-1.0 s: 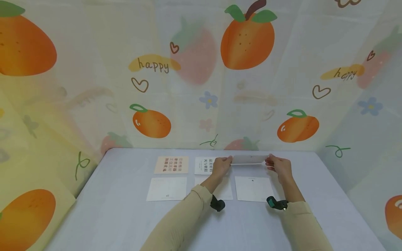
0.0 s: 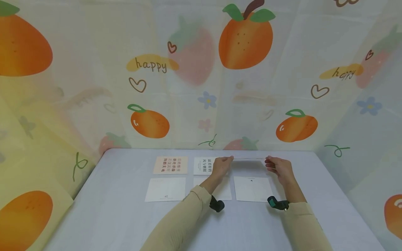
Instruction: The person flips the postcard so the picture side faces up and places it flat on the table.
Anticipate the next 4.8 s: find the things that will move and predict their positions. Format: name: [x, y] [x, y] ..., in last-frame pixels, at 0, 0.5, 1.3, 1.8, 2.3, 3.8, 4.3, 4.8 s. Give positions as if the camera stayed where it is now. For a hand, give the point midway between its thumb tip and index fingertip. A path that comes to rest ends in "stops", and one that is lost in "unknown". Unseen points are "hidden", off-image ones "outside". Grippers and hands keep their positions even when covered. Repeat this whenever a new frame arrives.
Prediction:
left hand: [228, 157] [229, 159] [228, 163] [226, 163] [226, 166] [211, 169] [190, 174] [174, 177]
right hand: [264, 156] [263, 159] [262, 163] [261, 162] [261, 165] [248, 170] [229, 174] [211, 175]

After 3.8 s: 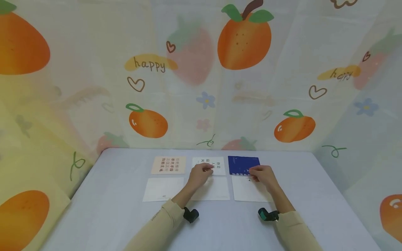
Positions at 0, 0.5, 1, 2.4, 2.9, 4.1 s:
left hand: [209, 169] [189, 174] [172, 177] [148, 187] [145, 187] [142, 189]
right hand: [246, 170] [227, 174] [210, 175] [179, 190] stops

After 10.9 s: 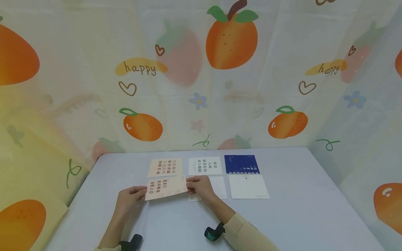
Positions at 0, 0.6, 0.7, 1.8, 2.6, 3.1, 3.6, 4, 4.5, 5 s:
left hand: [143, 189] [142, 189] [142, 190] [144, 193] [159, 189] [178, 189] [186, 188] stops
right hand: [183, 183] [181, 186] [181, 188] [180, 194] [193, 184] [213, 182] [217, 184] [217, 185] [219, 183] [220, 183]

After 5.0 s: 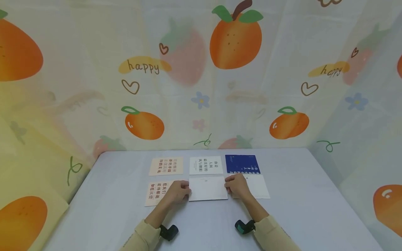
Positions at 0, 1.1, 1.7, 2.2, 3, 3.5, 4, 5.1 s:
red postcard: [208, 188] [208, 187] [207, 183] [208, 180] [208, 179] [208, 179] [208, 179] [207, 183]
left hand: [188, 188] [185, 183] stops

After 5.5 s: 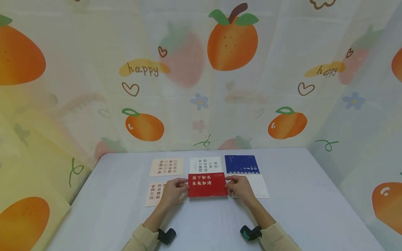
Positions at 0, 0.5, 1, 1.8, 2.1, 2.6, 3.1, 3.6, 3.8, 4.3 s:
left hand: [185, 184] [187, 187] [187, 189] [204, 179] [213, 181] [223, 185] [228, 185] [229, 186] stops
right hand: [222, 182] [221, 184] [221, 186] [229, 179] [237, 178] [252, 180] [258, 182] [257, 183] [259, 183] [261, 184]

